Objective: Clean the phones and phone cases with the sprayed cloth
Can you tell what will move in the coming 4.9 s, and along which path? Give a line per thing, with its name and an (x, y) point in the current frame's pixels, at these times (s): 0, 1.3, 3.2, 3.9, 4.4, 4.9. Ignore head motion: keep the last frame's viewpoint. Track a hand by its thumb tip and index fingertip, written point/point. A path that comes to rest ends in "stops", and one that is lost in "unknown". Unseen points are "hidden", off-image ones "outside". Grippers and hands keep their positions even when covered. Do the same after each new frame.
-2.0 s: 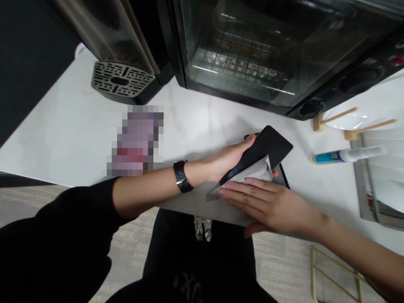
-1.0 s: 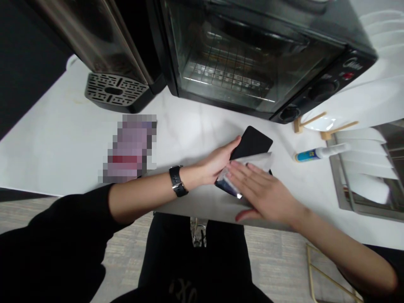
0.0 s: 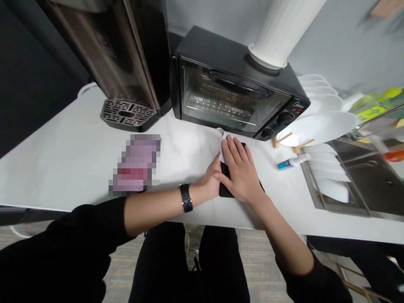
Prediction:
black smartphone: (230, 171) (228, 167) (232, 160) (230, 155) (232, 168) (229, 158)
light gray cleaning cloth: (227, 147) (239, 164) (234, 158) (235, 153) (248, 149) (235, 158)
left hand: (224, 151)/(231, 142) (225, 152)/(241, 154) (226, 148)/(242, 153) (224, 143)/(239, 145) (223, 148)/(239, 149) (223, 147)/(238, 149)
right hand: (215, 172)/(224, 144) (209, 187)/(234, 156) (201, 191)/(226, 156) (203, 188)/(226, 151) (207, 185)/(228, 152) (203, 196)/(224, 159)

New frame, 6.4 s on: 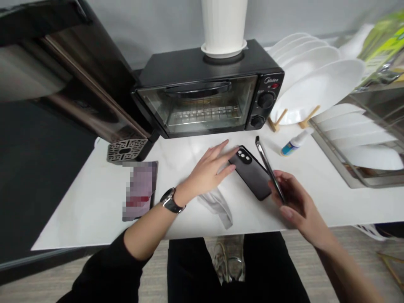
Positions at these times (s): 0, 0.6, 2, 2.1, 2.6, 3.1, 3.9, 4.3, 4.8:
black smartphone: (270, 171) (267, 182) (235, 175) (234, 173) (232, 167) (230, 175) (221, 184) (225, 179) (222, 182)
black-rimmed phone case: (251, 173) (251, 185) (238, 174) (236, 173) hidden hidden hidden hidden hidden
light gray cleaning cloth: (216, 205) (216, 205) (216, 205) (216, 205) (216, 205) (217, 218) (225, 163) (209, 191) (223, 163)
left hand: (235, 167)/(239, 153) (235, 193)/(239, 150) (223, 148)/(222, 160) (221, 147)/(218, 164) (225, 152)/(219, 143) (224, 156)/(225, 150) (224, 206)/(201, 171) (223, 207)/(199, 171) (222, 205)/(197, 172)
right hand: (272, 204)/(271, 174) (279, 196)/(270, 168) (250, 200)/(245, 197) (249, 198)/(244, 188) (244, 202)/(254, 183) (235, 223)/(224, 219) (221, 208)/(220, 173) (222, 228)/(212, 183) (222, 212)/(215, 174)

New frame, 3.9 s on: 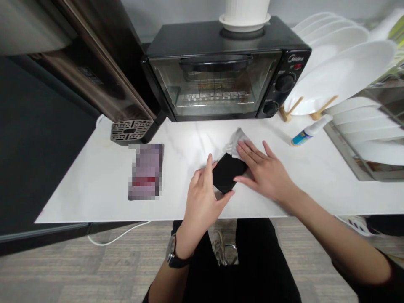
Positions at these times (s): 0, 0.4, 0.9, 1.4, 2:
black smartphone: (230, 169) (235, 164) (231, 167) (234, 163) (237, 162)
light gray cleaning cloth: (239, 146) (220, 173) (236, 146) (216, 175) (224, 171)
right hand: (229, 192)/(229, 158) (229, 211)/(221, 167) (229, 196)/(224, 159) (229, 212)/(218, 169) (236, 213)/(228, 166)

